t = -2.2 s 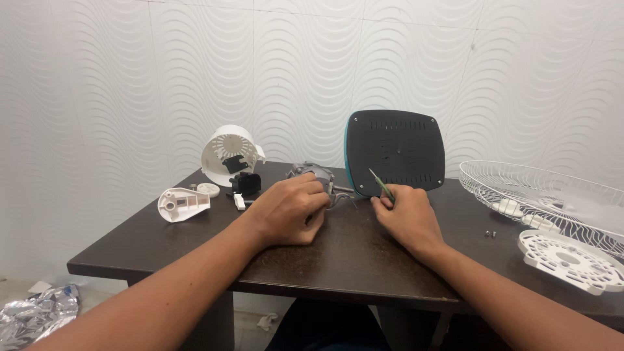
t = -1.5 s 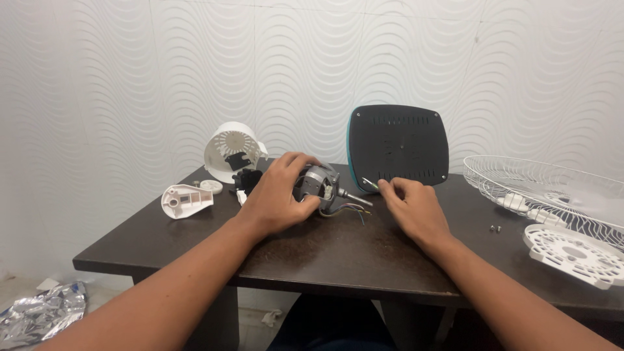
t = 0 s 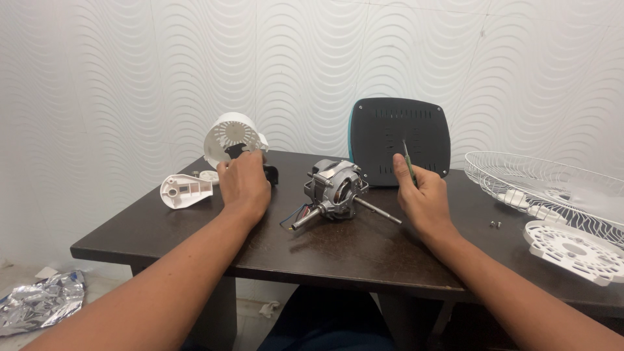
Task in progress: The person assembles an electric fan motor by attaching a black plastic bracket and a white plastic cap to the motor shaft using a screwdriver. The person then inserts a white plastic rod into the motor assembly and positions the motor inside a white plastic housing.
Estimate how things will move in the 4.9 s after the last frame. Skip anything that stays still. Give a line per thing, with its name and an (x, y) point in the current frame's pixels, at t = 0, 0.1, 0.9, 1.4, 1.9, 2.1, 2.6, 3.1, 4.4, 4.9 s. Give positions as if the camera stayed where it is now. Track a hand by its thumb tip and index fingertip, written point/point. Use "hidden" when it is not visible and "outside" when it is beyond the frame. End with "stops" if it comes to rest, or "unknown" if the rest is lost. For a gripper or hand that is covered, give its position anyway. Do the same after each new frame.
green screwdriver: (410, 167) (411, 167) (410, 167) (409, 167) (408, 168) (408, 168) (407, 169) (407, 169) (399, 177) (406, 172)
black plastic bracket: (269, 175) (273, 177) (292, 158) (297, 161) (297, 167) (298, 167) (301, 155) (280, 143) (366, 189) (384, 178)
left hand: (260, 180)/(261, 164) (259, 179)/(263, 163) (279, 149)/(288, 135) (285, 152)/(291, 138) (286, 161)/(288, 146) (287, 159)/(286, 139) (289, 149)/(289, 136) (268, 137)/(266, 131) (366, 179)/(382, 150) (362, 169)/(366, 138)
right hand: (397, 157)/(404, 197) (398, 157)/(403, 196) (394, 159)/(406, 196) (393, 159)/(406, 196) (391, 159)/(405, 196) (391, 159)/(405, 196) (389, 161)/(401, 196) (388, 160)/(400, 196) (380, 179)/(373, 171) (389, 170)/(388, 173)

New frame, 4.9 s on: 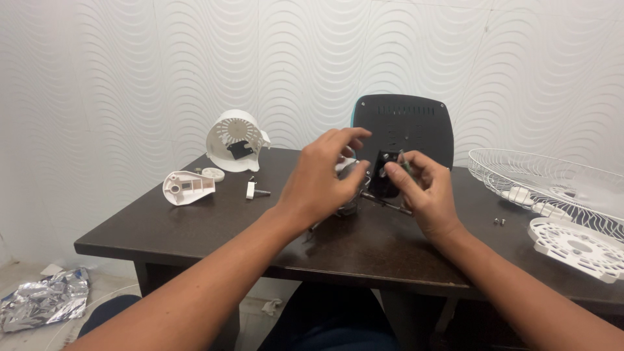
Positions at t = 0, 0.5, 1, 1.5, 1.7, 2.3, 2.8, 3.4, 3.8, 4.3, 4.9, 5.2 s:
green screwdriver: (408, 170) (429, 159) (440, 158) (436, 160) (434, 162) (405, 171) (404, 173) (393, 183) (390, 185) (382, 188) stops
metal fan motor: (351, 190) (339, 187) (341, 191) (338, 200) (338, 198) (342, 189) (338, 183) (338, 180) stops
black plastic bracket: (385, 175) (405, 166) (415, 164) (413, 166) (410, 168) (382, 176) (374, 182) (359, 192) (356, 194) (353, 191) (347, 197) (347, 197)
left hand: (363, 166)/(367, 136) (344, 174)/(349, 159) (353, 174)/(332, 167) (360, 172)/(322, 163) (351, 151)/(320, 172) (354, 195)/(354, 167) (346, 185)/(340, 156) (343, 177)/(341, 154) (342, 175)/(339, 154) (343, 194)/(339, 154) (342, 188)/(340, 156) (343, 189)/(340, 155)
right hand: (391, 168)/(389, 171) (412, 152)/(407, 162) (421, 145)/(417, 160) (418, 148)/(415, 160) (416, 150)/(413, 161) (391, 163)/(383, 175) (388, 168)/(377, 187) (367, 186)/(362, 191) (360, 193)/(360, 194) (350, 202)/(359, 179) (349, 198)/(356, 186) (351, 197)/(356, 180)

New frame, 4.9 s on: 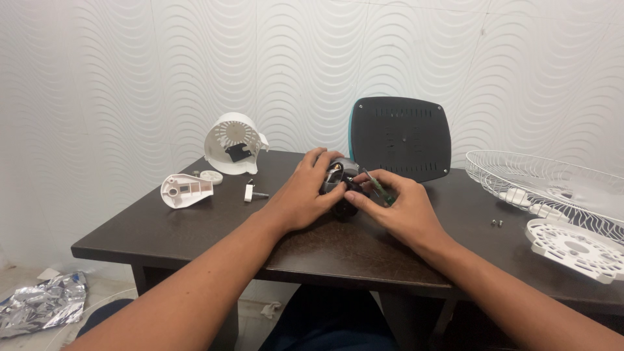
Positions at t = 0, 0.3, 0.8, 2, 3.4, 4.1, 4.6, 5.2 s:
green screwdriver: (379, 188) (378, 188) (383, 177) (364, 162) (374, 157) (407, 180) (400, 180) (373, 186)
right hand: (349, 197)/(355, 185) (351, 196)/(355, 179) (357, 177)/(354, 175) (348, 177)/(354, 171) (353, 175)/(364, 183) (380, 193)/(379, 187) (373, 193)/(368, 185) (342, 213)/(362, 182)

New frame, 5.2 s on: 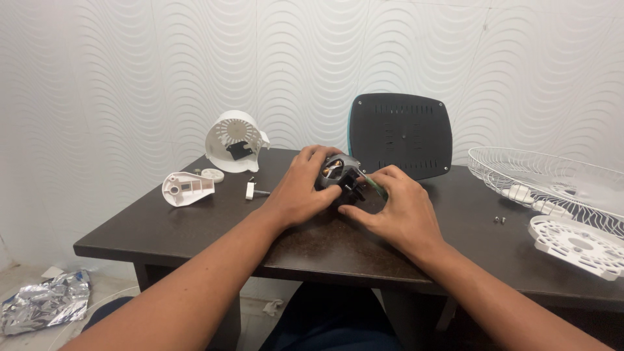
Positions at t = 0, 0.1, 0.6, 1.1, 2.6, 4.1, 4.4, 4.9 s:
green screwdriver: (373, 184) (375, 185) (378, 188) (372, 191) (352, 195) (394, 176) stops
left hand: (335, 190)/(338, 153) (330, 184)/(336, 152) (325, 185)/(336, 153) (330, 190)/(336, 152) (337, 197)/(332, 147) (342, 203)/(339, 160) (344, 204)/(338, 160) (351, 206)/(339, 161)
right hand: (342, 211)/(362, 180) (342, 208)/(367, 183) (347, 199)/(372, 194) (352, 187)/(372, 215) (345, 213)/(345, 174) (363, 181)/(361, 174) (364, 180)/(363, 176) (363, 179)/(369, 188)

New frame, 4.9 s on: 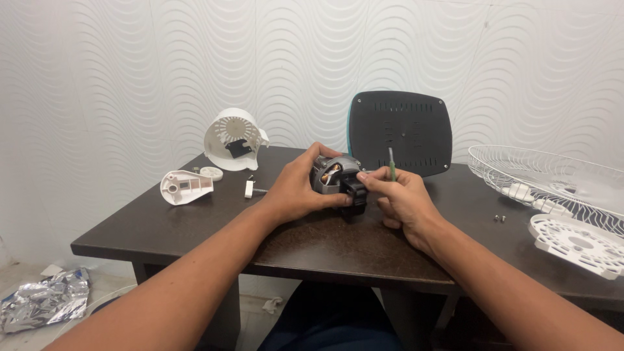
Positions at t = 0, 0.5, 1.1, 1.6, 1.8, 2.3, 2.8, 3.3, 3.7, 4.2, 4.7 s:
green screwdriver: (393, 170) (393, 170) (395, 180) (378, 181) (380, 181) (374, 184) (372, 181) (372, 183) (372, 184) (367, 184) (362, 183)
metal fan motor: (333, 175) (335, 174) (333, 173) (328, 173) (327, 172) (316, 171) stops
black plastic bracket: (354, 191) (355, 193) (352, 193) (346, 190) (344, 191) (336, 186) (339, 188) stops
left hand: (350, 204)/(337, 159) (345, 186)/(340, 158) (342, 186)/(332, 158) (338, 185)/(323, 153) (336, 187)/(320, 156) (330, 182)/(315, 148) (332, 185)/(319, 148) stops
right hand: (362, 177)/(368, 186) (365, 177)/(368, 184) (386, 168)/(391, 174) (383, 190)/(379, 178) (383, 193)/(381, 181) (375, 190)/(377, 183) (374, 188)/(375, 179) (372, 189)/(374, 182) (371, 189)/(372, 182) (372, 187)/(374, 184) (367, 181)/(370, 186)

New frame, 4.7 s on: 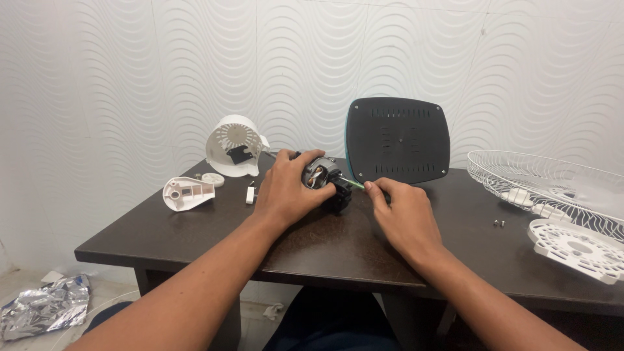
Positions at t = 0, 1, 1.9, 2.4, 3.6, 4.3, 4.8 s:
right hand: (368, 184)/(370, 189) (370, 194)/(373, 187) (363, 193)/(376, 191) (367, 190)/(371, 191) (369, 186)/(376, 194) (368, 190)/(373, 189) (366, 199)/(373, 192)

